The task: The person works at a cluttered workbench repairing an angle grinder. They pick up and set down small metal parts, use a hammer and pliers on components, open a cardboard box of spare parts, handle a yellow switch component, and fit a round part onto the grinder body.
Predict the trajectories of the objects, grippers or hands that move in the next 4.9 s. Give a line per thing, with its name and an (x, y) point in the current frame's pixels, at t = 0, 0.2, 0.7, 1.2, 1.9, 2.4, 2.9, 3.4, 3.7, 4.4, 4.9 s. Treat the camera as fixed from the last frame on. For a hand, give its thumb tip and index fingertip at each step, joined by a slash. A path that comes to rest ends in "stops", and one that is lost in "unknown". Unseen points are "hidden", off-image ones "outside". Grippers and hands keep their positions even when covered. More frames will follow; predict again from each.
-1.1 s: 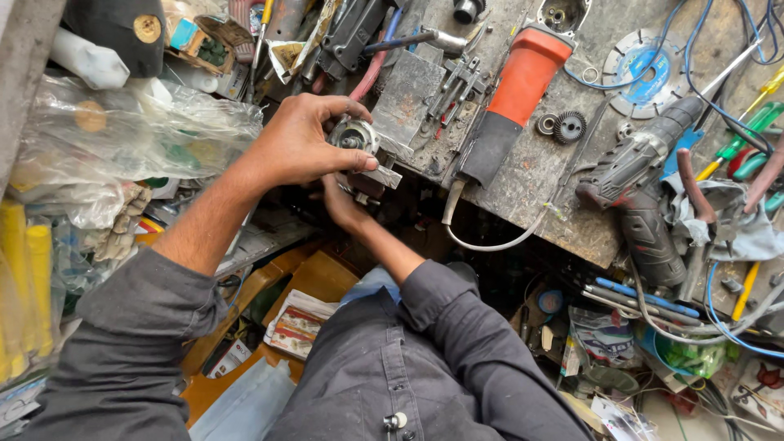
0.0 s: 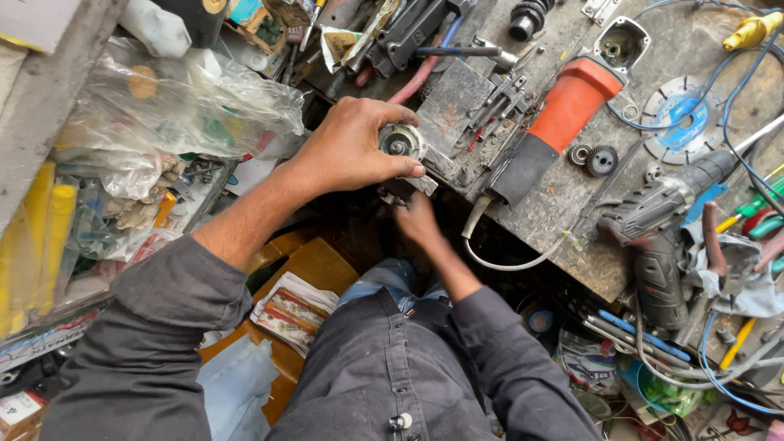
steel drill bit: hidden hidden hidden (422, 218) (404, 206) (413, 209) (417, 217) (570, 197) (554, 192) (545, 210) (545, 210)
left hand: (417, 170)/(410, 120) (420, 172)/(413, 121) (425, 174)/(422, 122) (419, 172)/(418, 117) (421, 173)/(402, 127) (413, 174)/(410, 117) (411, 171)/(409, 114) (405, 175)/(407, 115) (405, 173)/(405, 115) (406, 166)/(417, 109) (413, 186)/(397, 85)
right hand: (392, 190)/(377, 171) (353, 155)/(351, 145) (395, 185)/(398, 199) (424, 210)/(426, 224) (404, 215)/(419, 207) (415, 209)/(425, 210) (412, 225)/(435, 213) (564, 225)/(575, 209) (544, 211)/(558, 191) (591, 176)/(609, 134) (587, 169)/(622, 135)

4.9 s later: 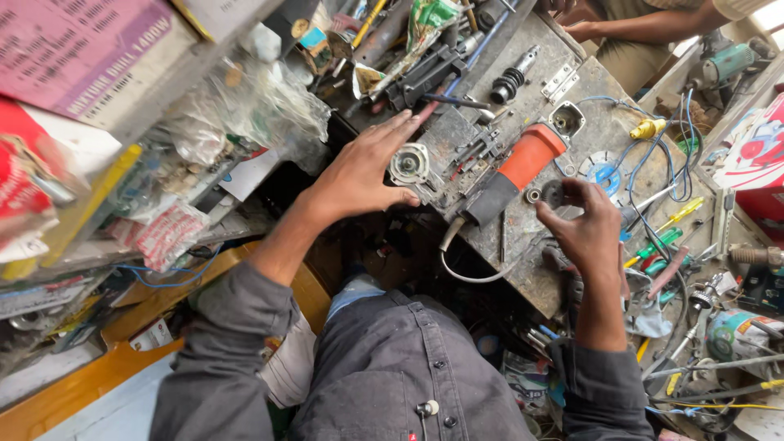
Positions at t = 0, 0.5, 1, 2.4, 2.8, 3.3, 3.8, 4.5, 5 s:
black bevel gear: (555, 194) (406, 162) stops
short steel cylinder: hidden hidden hidden hidden (401, 110) (316, 209) (326, 200) (332, 213) (338, 209)
red-headed hammer: hidden hidden outside outside outside outside outside outside (553, 194)
left hand: (412, 198)/(413, 119) (364, 183)/(364, 144) (406, 185)/(407, 138) (459, 21)/(473, 16) (387, 111)/(408, 87) (300, 199)/(328, 191) (315, 190)/(335, 186) (344, 212)/(342, 209) (350, 203)/(350, 204)
right hand: (537, 206)/(562, 185) (404, 186)/(409, 143) (409, 187)/(411, 143) (595, 296)/(619, 302) (571, 172)/(584, 163) (386, 64)/(358, 39) outside (506, 154)/(571, 38) (506, 189)/(517, 205)

